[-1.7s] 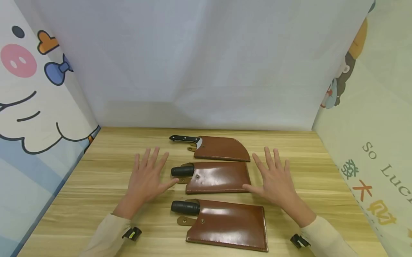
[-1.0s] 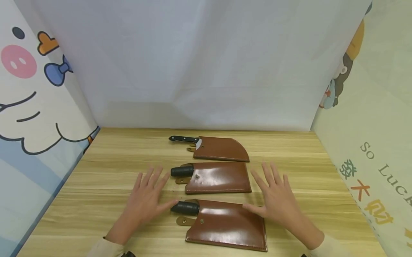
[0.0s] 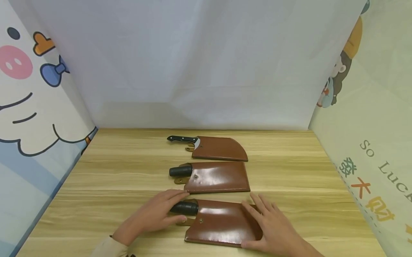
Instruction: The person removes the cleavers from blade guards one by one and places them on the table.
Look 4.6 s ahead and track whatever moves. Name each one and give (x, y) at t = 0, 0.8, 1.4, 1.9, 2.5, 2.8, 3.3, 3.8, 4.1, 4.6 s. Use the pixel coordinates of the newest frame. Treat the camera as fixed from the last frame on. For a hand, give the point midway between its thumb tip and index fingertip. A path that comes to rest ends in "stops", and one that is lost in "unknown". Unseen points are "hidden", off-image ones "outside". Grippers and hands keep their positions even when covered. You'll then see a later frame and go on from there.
large black cleaver: (188, 208) (188, 208) (188, 210) (186, 207) (183, 200) (182, 199) (180, 200) (179, 199) (179, 199) (181, 202)
large brown leather blade guard: (226, 224) (226, 223) (226, 225) (224, 220) (221, 212) (220, 211) (219, 211) (221, 210) (222, 210) (226, 208)
left hand: (186, 200) (190, 205) (190, 205) (188, 204) (185, 197) (184, 196) (182, 197) (178, 194) (176, 194) (173, 193)
right hand: (237, 216) (238, 220) (240, 220) (242, 215) (240, 207) (240, 207) (239, 206) (241, 205) (242, 205) (245, 204)

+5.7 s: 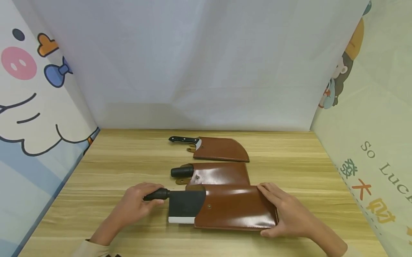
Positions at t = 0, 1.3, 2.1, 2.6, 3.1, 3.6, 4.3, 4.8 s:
large black cleaver: (179, 203) (175, 206) (173, 207) (170, 207) (164, 211) (165, 215) stops
large brown leather blade guard: (236, 207) (245, 208) (252, 211) (257, 213) (262, 215) (260, 221) stops
left hand: (165, 191) (154, 191) (149, 192) (144, 192) (140, 197) (141, 200) (142, 202) (143, 203)
right hand: (254, 203) (262, 205) (268, 208) (272, 209) (277, 213) (275, 215) (272, 217) (271, 217)

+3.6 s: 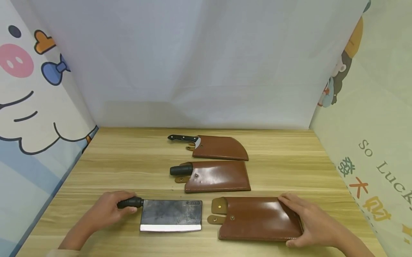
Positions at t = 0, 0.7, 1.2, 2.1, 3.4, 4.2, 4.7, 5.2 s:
left hand: (140, 198) (142, 200) (143, 201) (177, 164) (186, 168) (185, 168) (185, 165) (184, 164)
right hand: (273, 213) (270, 215) (270, 215) (238, 172) (228, 175) (228, 174) (231, 171) (232, 171)

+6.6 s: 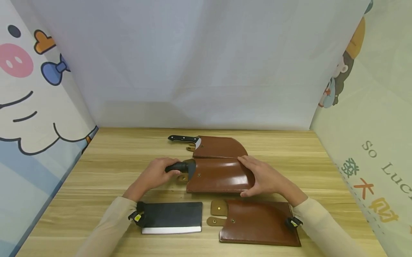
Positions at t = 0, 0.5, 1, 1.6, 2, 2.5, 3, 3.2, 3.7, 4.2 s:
black cleaver: (183, 167) (185, 168) (187, 173) (185, 175) (185, 175) (185, 175) (185, 176) (185, 176) (184, 176) (179, 175)
rectangular brown leather blade guard: (220, 176) (222, 176) (226, 175) (230, 177) (233, 177) (236, 177) (241, 177) (243, 177) (246, 177) (253, 176)
left hand: (180, 165) (179, 165) (174, 164) (170, 164) (167, 164) (164, 164) (162, 165) (160, 164) (157, 165) (152, 165)
right hand: (235, 172) (237, 173) (241, 173) (244, 174) (247, 175) (250, 175) (254, 175) (256, 175) (259, 176) (265, 175)

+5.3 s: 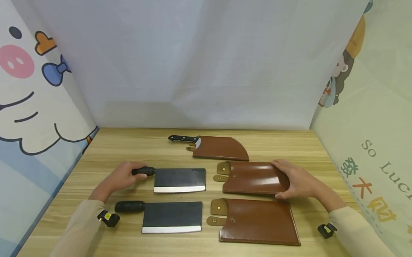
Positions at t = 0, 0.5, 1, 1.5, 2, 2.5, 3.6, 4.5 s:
left hand: (149, 168) (149, 170) (152, 162) (167, 139) (178, 136) stops
right hand: (266, 175) (265, 177) (264, 170) (249, 151) (234, 146) stops

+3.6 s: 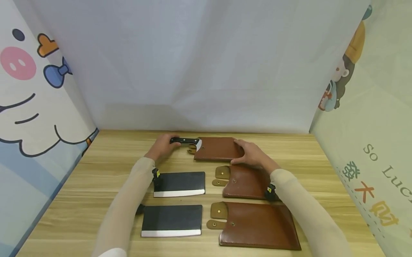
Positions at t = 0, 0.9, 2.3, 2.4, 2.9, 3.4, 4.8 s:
curved brown leather blade guard: (220, 149) (221, 149) (224, 150) (224, 150) (227, 149) hidden (240, 148)
left hand: (180, 139) (177, 141) (172, 142) (171, 141) (167, 140) (161, 141) (153, 141)
right hand: (229, 149) (231, 149) (234, 150) (234, 150) (237, 150) unknown

